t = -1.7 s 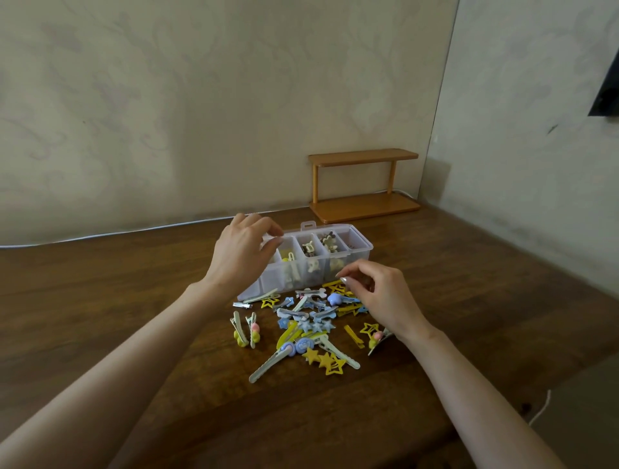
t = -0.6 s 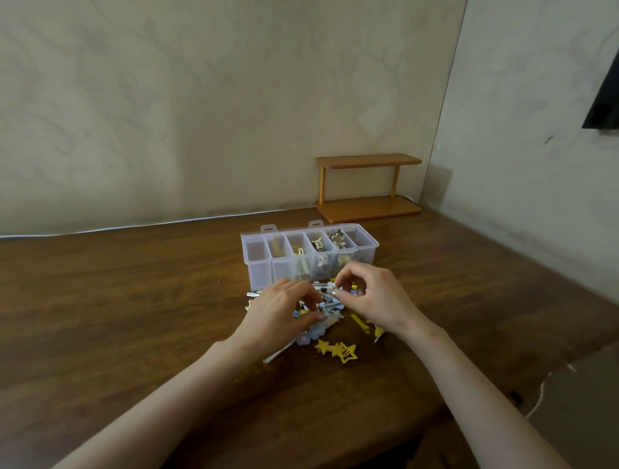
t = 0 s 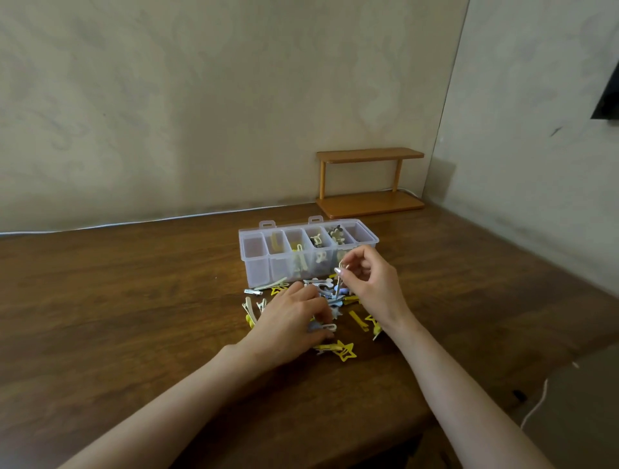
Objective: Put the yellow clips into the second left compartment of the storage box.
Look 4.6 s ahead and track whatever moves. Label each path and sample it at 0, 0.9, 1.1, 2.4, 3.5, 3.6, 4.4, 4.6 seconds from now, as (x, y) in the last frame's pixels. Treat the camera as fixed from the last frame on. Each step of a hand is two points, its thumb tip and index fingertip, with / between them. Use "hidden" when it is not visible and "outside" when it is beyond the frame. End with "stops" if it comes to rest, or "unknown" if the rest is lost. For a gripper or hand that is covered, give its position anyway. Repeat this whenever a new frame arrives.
pale green hair clip: (325, 328) (299, 238) (299, 243) hidden hidden hidden hidden hidden
pale mint hair clip: (338, 282) (338, 289) (340, 289) (295, 265) hidden hidden hidden hidden
long pale mint hair clip: (276, 348) (276, 348) (276, 348) (275, 302) (295, 245) hidden hidden hidden
slim pale green hair clip: (270, 285) (270, 285) (270, 285) (270, 285) (270, 285) (270, 285) (280, 286) (282, 285)
left hand: (337, 330)/(334, 315) (298, 224)/(287, 222) (283, 226)/(277, 223) (280, 303)/(281, 298) (244, 288)/(247, 280) (244, 289)/(249, 282) (265, 304)/(254, 287) (264, 342)/(263, 295)
right hand: (338, 270)/(342, 264) (335, 270)/(341, 267) (336, 267)/(342, 269) (282, 250)/(284, 250) (300, 236)/(308, 233) (294, 235)/(298, 231) (295, 273)/(288, 274) (302, 272)/(292, 275)

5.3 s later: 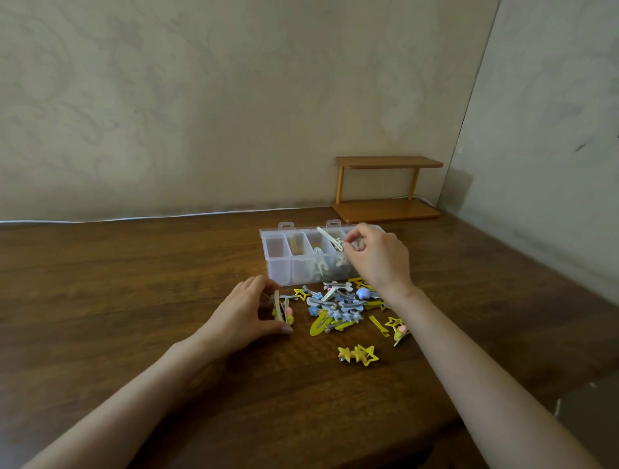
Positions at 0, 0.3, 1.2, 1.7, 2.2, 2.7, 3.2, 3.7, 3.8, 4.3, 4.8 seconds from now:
slim pale green hair clip: (330, 239) (321, 251) hidden hidden hidden hidden hidden hidden hidden hidden hidden
mint clip with yellow-green beads: (278, 307) (284, 302) (316, 241) (320, 249) hidden hidden hidden hidden hidden hidden hidden
thin pale hair clip: hidden hidden hidden hidden hidden hidden (322, 285) (320, 236) (317, 232) hidden hidden
left hand: (294, 328)/(283, 285) (301, 326)/(289, 282) (335, 252)/(313, 224) (307, 238)/(299, 225) (313, 283)/(313, 272) (335, 290)/(328, 288) (331, 283)/(326, 280) (315, 217)/(313, 216) (314, 213)/(311, 213) (319, 235)/(316, 229) (336, 287)/(340, 281)
right hand: (349, 239)/(347, 241) (334, 235)/(331, 238) (379, 276)/(375, 277) (375, 279)/(374, 279) (373, 282)/(370, 282) (374, 281)/(370, 282) (375, 280)/(371, 281) (374, 279)/(372, 279) (374, 279)/(372, 279) (384, 273)/(380, 275) (400, 272)/(397, 269)

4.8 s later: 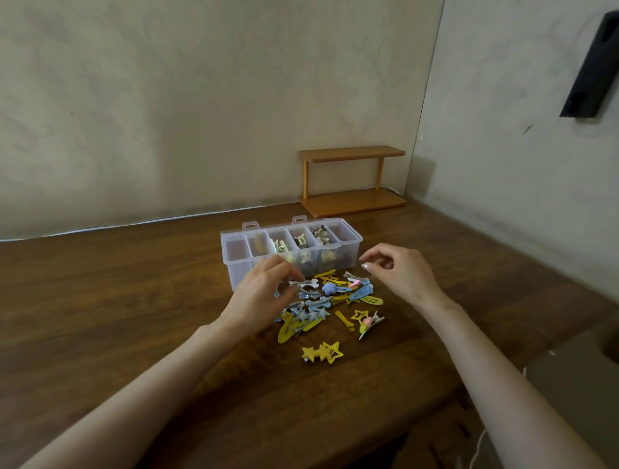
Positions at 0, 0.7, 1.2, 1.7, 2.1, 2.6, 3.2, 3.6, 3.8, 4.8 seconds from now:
mint clip with pink and yellow beads: (368, 325) (368, 325) (368, 325) (369, 326) (306, 265) (275, 232) (283, 244) (283, 244) (283, 244) hidden
mint clip with pink and yellow beads: (252, 320) (252, 320) (252, 320) (252, 320) (252, 320) (252, 320) (252, 320) (252, 320) (252, 320) (256, 289)
left hand: (299, 285)/(302, 279) (308, 304)/(309, 293) (321, 311)/(312, 302) (369, 325)/(362, 311) (301, 269)/(294, 264) (268, 208)/(265, 212) (251, 226)/(281, 230) (258, 232)/(276, 229) (261, 260)/(269, 249) (244, 290)/(248, 285)
right hand: (364, 264)/(361, 262) (363, 293)/(361, 281) (360, 297)/(362, 289) (368, 275)/(366, 275) (367, 281)/(364, 274) (366, 282)/(361, 273) (366, 282)/(361, 276) (366, 282)/(359, 275) (362, 276)/(356, 264) (322, 281)/(316, 277)

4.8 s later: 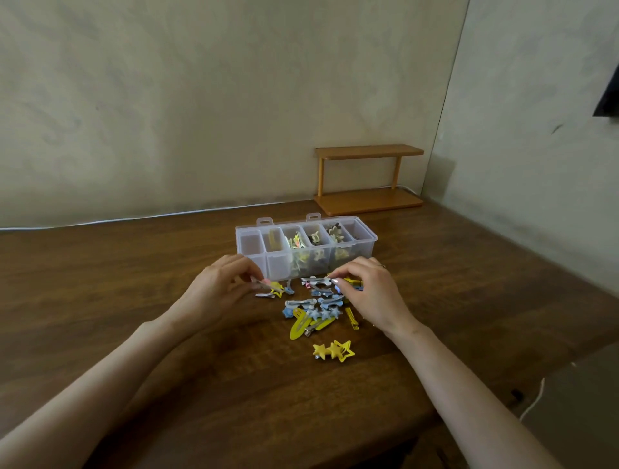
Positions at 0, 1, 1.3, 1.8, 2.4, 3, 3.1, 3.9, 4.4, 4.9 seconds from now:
mint clip with pink and yellow beads: (269, 284) (295, 243) stops
yellow open star clip: (277, 290) (277, 290) (277, 290) (277, 290) (277, 297) (272, 232) (276, 262) stops
yellow oval snap clip: (300, 327) (300, 327) (300, 327) (300, 327) (300, 327) (300, 327) (300, 327) (285, 311) (292, 302) (306, 309)
yellow oval snap clip: (324, 324) (324, 324) (324, 324) (324, 324) (324, 324) (324, 324) (324, 324) (324, 324) (313, 315) (320, 292)
left hand: (257, 284)/(261, 280) (271, 225)/(291, 227) (267, 234)/(281, 227) (288, 294)/(283, 279) (285, 298)/(279, 282) (270, 221)/(268, 217) (275, 222)/(269, 217) (306, 342)/(305, 308) (288, 314)/(286, 297) (296, 314)/(295, 295)
right hand: (335, 279)/(329, 275) (337, 277)/(331, 276) (337, 278)/(331, 276) (337, 278)/(331, 277) (335, 282)/(329, 280) (335, 280)/(330, 276) (335, 279)/(330, 277) (320, 326)/(308, 300) (313, 317)/(309, 298) (325, 290)/(325, 291)

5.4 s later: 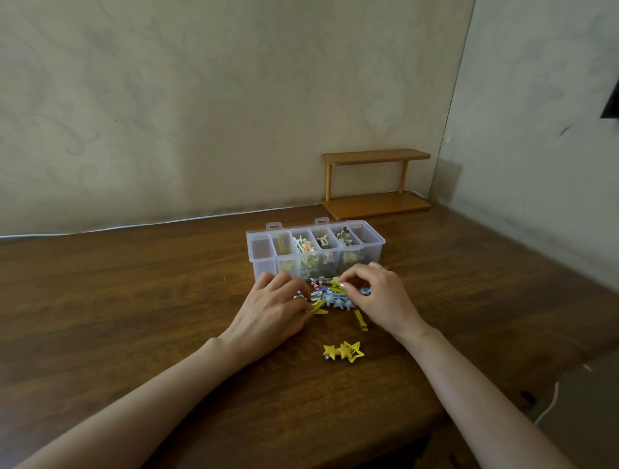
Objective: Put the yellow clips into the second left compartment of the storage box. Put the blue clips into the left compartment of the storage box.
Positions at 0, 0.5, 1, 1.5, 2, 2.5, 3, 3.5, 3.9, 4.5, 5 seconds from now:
yellow oval snap clip: (315, 307) (270, 226) (279, 247) stops
yellow oval snap clip: (338, 287) (340, 281) (338, 276) (333, 276) (284, 222) (285, 251) hidden hidden hidden hidden hidden
yellow oval snap clip: (320, 311) (320, 311) (320, 311) (320, 311) (320, 311) (320, 311) (315, 312) (307, 306) (279, 237) (284, 248) hidden
left hand: (310, 315)/(310, 310) (259, 209)/(256, 213) (293, 235)/(291, 223) (318, 284)/(312, 277) (266, 227)/(260, 223) (283, 240)/(271, 234) (314, 319)/(308, 299) (304, 304)/(299, 295) (268, 234)/(266, 231) (278, 241)/(283, 229) (303, 315)/(298, 300)
right hand: (342, 286)/(339, 283) (342, 278)/(346, 275) (350, 276)/(341, 266) (347, 277)/(341, 265) (332, 290)/(330, 275) (330, 293)/(327, 282) (313, 325)/(312, 300) (319, 308)/(317, 293) (323, 300)/(321, 291) (324, 299)/(322, 291) (331, 294)/(326, 290)

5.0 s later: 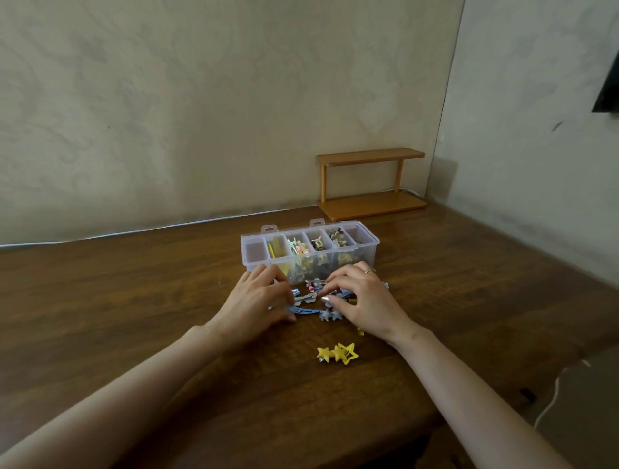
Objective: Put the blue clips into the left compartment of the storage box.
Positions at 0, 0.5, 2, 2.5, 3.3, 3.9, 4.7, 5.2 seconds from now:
blue snap clip: (302, 310) (297, 297) hidden hidden hidden hidden hidden hidden
pale blue bow clip: (305, 299) (305, 299) (305, 299) (300, 303) (249, 250) hidden hidden hidden
light blue bow clip: (333, 301) (333, 301) (333, 301) (333, 301) (333, 298) (321, 285) (261, 244) (256, 263)
blue triple star clip: (331, 315) (331, 315) (331, 315) (331, 315) (331, 315) (331, 315) (334, 314) (336, 289)
left hand: (297, 318)/(292, 303) (290, 300)/(284, 295) (293, 292)/(286, 279) (297, 304)/(294, 296) (248, 232)/(251, 233) (306, 273)/(301, 257) (266, 243)/(260, 240) (264, 230)/(263, 222)
right hand: (325, 295)/(321, 292) (325, 295)/(321, 290) (322, 297)/(320, 290) (336, 285)/(330, 282) (335, 297)/(341, 289) (331, 281)/(331, 280) (322, 322)/(323, 308) (329, 293)/(324, 285)

